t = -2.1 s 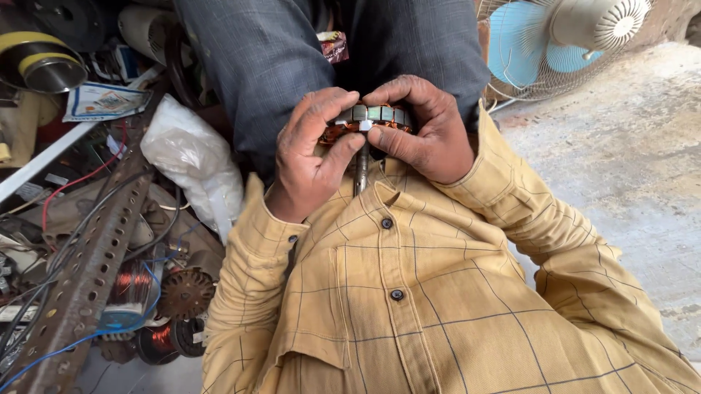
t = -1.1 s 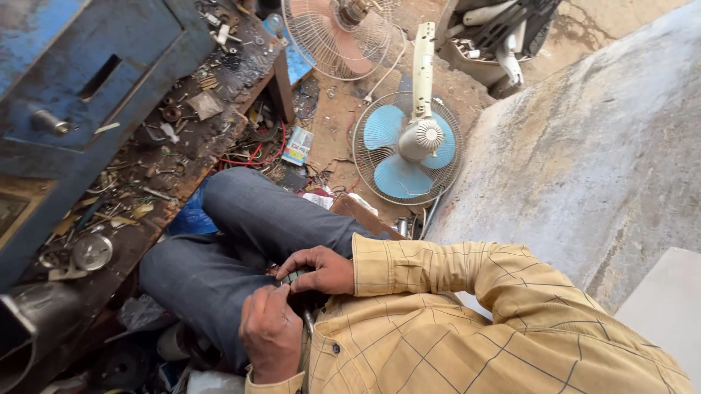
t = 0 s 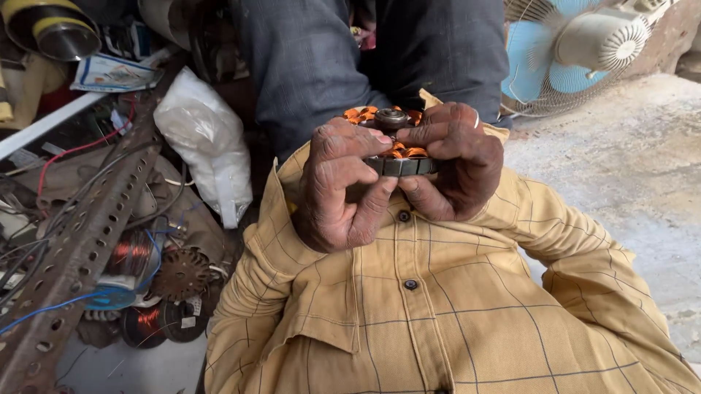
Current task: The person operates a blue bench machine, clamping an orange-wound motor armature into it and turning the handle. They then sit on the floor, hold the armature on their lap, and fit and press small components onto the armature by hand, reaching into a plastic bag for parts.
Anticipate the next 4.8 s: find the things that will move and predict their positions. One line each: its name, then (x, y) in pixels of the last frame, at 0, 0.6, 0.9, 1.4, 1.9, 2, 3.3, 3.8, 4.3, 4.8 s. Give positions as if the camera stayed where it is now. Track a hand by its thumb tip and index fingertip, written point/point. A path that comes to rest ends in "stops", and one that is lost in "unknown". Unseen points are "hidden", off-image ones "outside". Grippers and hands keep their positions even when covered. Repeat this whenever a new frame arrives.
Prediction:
copper-wound motor armature with shaft: (392, 144) (383, 145) (385, 147) (387, 103) (382, 109) (380, 106) (384, 102) (385, 103) (381, 100) (388, 105)
left hand: (390, 177)/(368, 169) (397, 203)/(369, 187) (393, 199)/(367, 189) (379, 108)/(380, 96) (365, 119)/(361, 85) (367, 115)/(361, 86) (375, 119)/(381, 100) (373, 121)/(389, 104) (357, 100)/(356, 70) (383, 115)/(370, 80)
right hand: (404, 173)/(437, 142) (403, 203)/(434, 149) (400, 203)/(431, 155) (389, 121)/(394, 85) (386, 124)/(387, 73) (380, 130)/(380, 68) (374, 125)/(377, 89) (376, 124)/(378, 88) (396, 120)/(384, 90) (393, 120)/(384, 92)

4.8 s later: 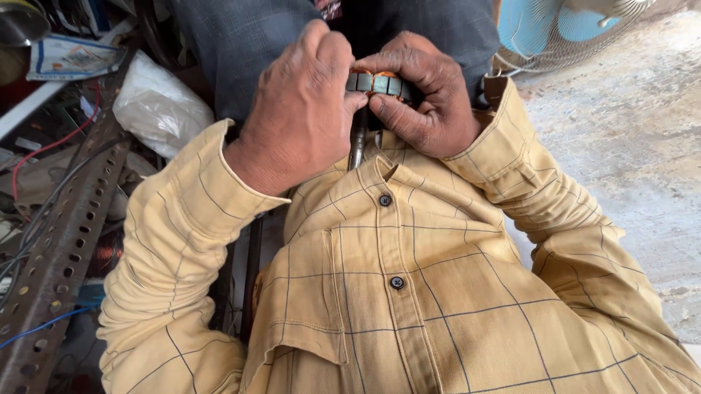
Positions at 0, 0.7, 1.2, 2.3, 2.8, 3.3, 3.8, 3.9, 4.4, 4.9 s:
copper-wound motor armature with shaft: (367, 88) (356, 88) (355, 84) (363, 70) (359, 71) (362, 76) stops
small white insulation piece: hidden hidden hidden hidden hidden hidden (225, 120) (281, 122) (346, 83) (364, 81)
left hand: (363, 99)/(343, 60) (172, 132)/(159, 121) (171, 123)/(161, 120) (177, 135)/(171, 131) (178, 109)/(168, 110) (161, 127)/(158, 125) (220, 128)/(205, 106) (267, 120)/(257, 109) (346, 93)/(339, 70) (352, 97)/(361, 82)
right hand: (374, 105)/(361, 73) (362, 89)/(348, 57) (362, 86)/(345, 50) (394, 52)/(380, 27) (390, 53)/(377, 23) (386, 85)/(375, 41) (389, 86)/(372, 46) (388, 86)/(371, 47) (382, 89)/(370, 55) (381, 91)/(371, 57)

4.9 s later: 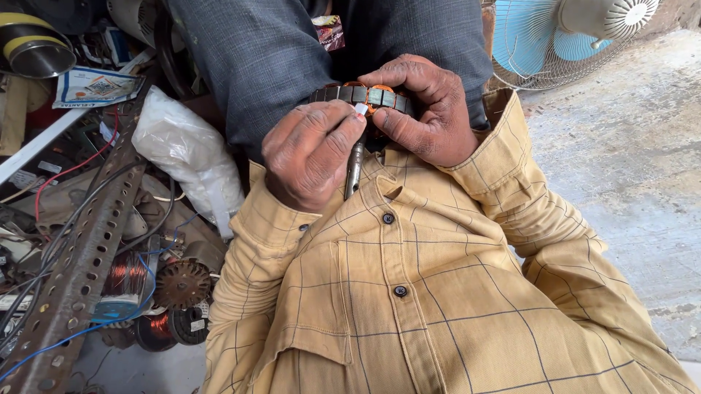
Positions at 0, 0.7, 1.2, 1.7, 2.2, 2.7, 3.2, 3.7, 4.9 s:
copper-wound motor armature with shaft: (361, 106) (362, 106) (362, 106) (366, 111) (369, 119) (361, 120) (368, 104) (357, 111) (351, 102)
left hand: (350, 124)/(357, 112) (358, 129)/(367, 111) (363, 131)/(369, 107) (368, 115)/(358, 81) (363, 127)/(354, 114) (358, 130)/(352, 121) (351, 116)/(358, 106) (335, 120)/(344, 112) (184, 136)/(176, 131)
right hand: (377, 117)/(367, 87) (374, 120)/(370, 88) (372, 119)/(369, 89) (375, 123)/(373, 91) (377, 133)/(377, 103) (368, 138)/(374, 106) (364, 119)/(370, 82) (378, 122)/(363, 81) (374, 97)/(369, 67)

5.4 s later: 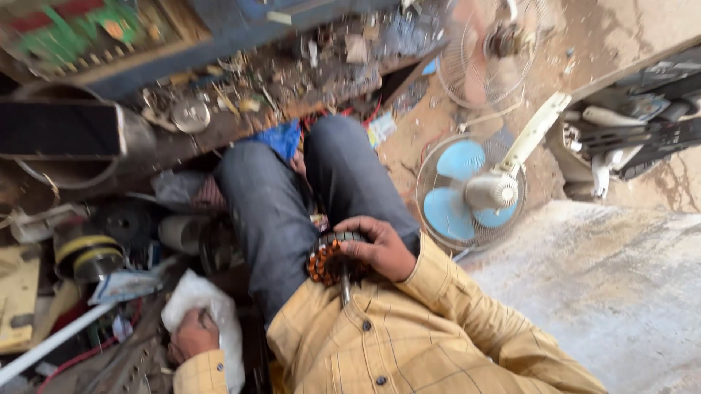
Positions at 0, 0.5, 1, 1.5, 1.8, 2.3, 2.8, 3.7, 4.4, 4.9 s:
copper-wound motor armature with shaft: (340, 255) (338, 255) (339, 254) (340, 259) (342, 258) (341, 258) (343, 260) (343, 260) (350, 282) (339, 254)
small white insulation piece: hidden hidden hidden hidden hidden (329, 260) (337, 262) (344, 260) (348, 290) hidden
left hand: (202, 298)/(199, 291) (205, 299)/(204, 290) (192, 312)/(195, 298) (281, 287)/(279, 277) (318, 275)/(313, 273) (325, 263)/(322, 251) (326, 273)/(335, 264) (340, 261)/(333, 243) (347, 281)/(340, 269) (324, 268)/(334, 253)
right hand: (345, 248)/(338, 232) (341, 241)/(333, 229) (341, 242)/(333, 229) (348, 251)/(343, 235) (355, 261)/(350, 240) (352, 264)/(342, 244) (351, 267)/(343, 248) (351, 268)/(345, 248) (359, 290)/(353, 260) (347, 266)/(338, 240)

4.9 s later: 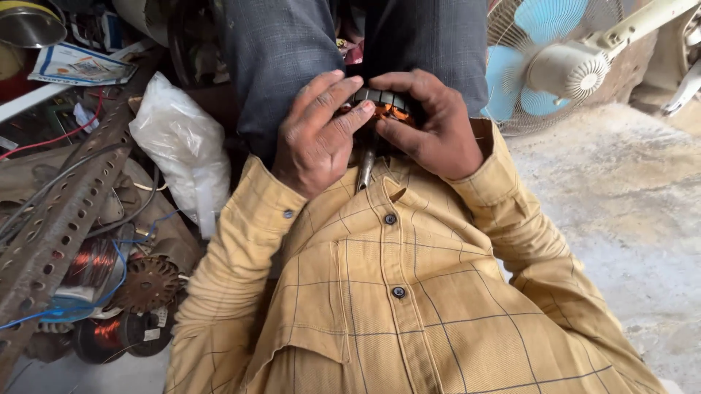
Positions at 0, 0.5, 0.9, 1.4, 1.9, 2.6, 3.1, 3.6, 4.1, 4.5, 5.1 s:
copper-wound motor armature with shaft: (376, 107) (384, 119) (371, 111) (367, 109) stops
left hand: (350, 121)/(372, 105) (362, 122)/(376, 124) (315, 132)/(326, 117) (189, 120)/(179, 103) (195, 123)/(188, 108) (193, 114)/(187, 99) (188, 114)/(181, 102) (189, 115)/(184, 105) (199, 111)/(190, 100) (174, 109)/(162, 100) (220, 77)/(221, 68)
right hand: (382, 126)/(379, 85) (395, 134)/(394, 105) (388, 126)/(386, 102) (383, 97)/(377, 72) (378, 89)/(373, 64) stops

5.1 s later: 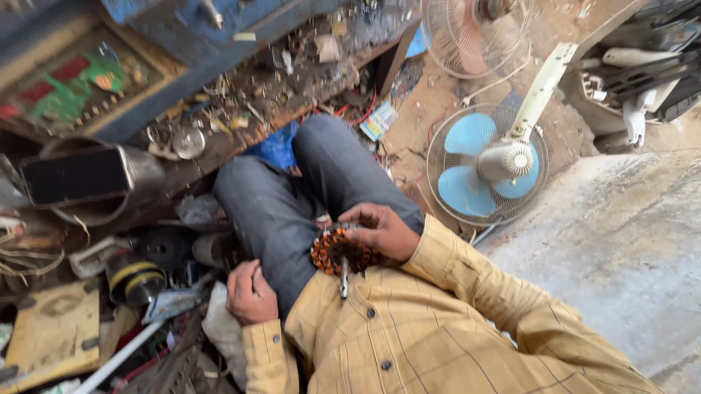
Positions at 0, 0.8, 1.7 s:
left hand: (251, 271)/(250, 265) (291, 250)/(289, 249) (327, 245)/(326, 234)

